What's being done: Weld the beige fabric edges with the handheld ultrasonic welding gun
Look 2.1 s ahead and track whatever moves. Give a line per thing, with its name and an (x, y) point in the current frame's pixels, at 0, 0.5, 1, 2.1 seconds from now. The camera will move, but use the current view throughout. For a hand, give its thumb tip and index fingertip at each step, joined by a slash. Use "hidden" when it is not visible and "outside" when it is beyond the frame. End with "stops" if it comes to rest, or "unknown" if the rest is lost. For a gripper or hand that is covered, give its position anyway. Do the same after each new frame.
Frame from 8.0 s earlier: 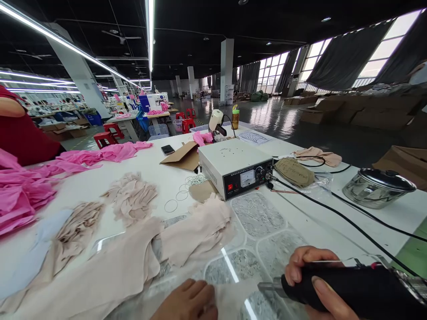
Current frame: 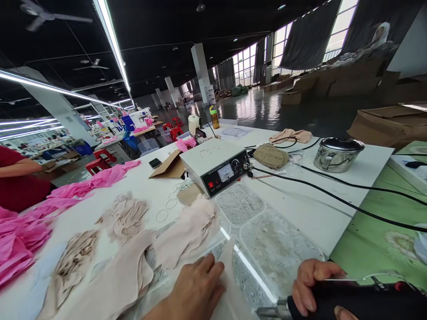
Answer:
black handheld ultrasonic welding gun: hidden (418, 315) (404, 302) (361, 281)
thin beige fabric piece: (230, 295) (241, 286) (239, 278) (249, 275)
left hand: (214, 288)/(222, 277) (235, 259)/(243, 257) (240, 254)/(247, 260) (249, 257)/(255, 266)

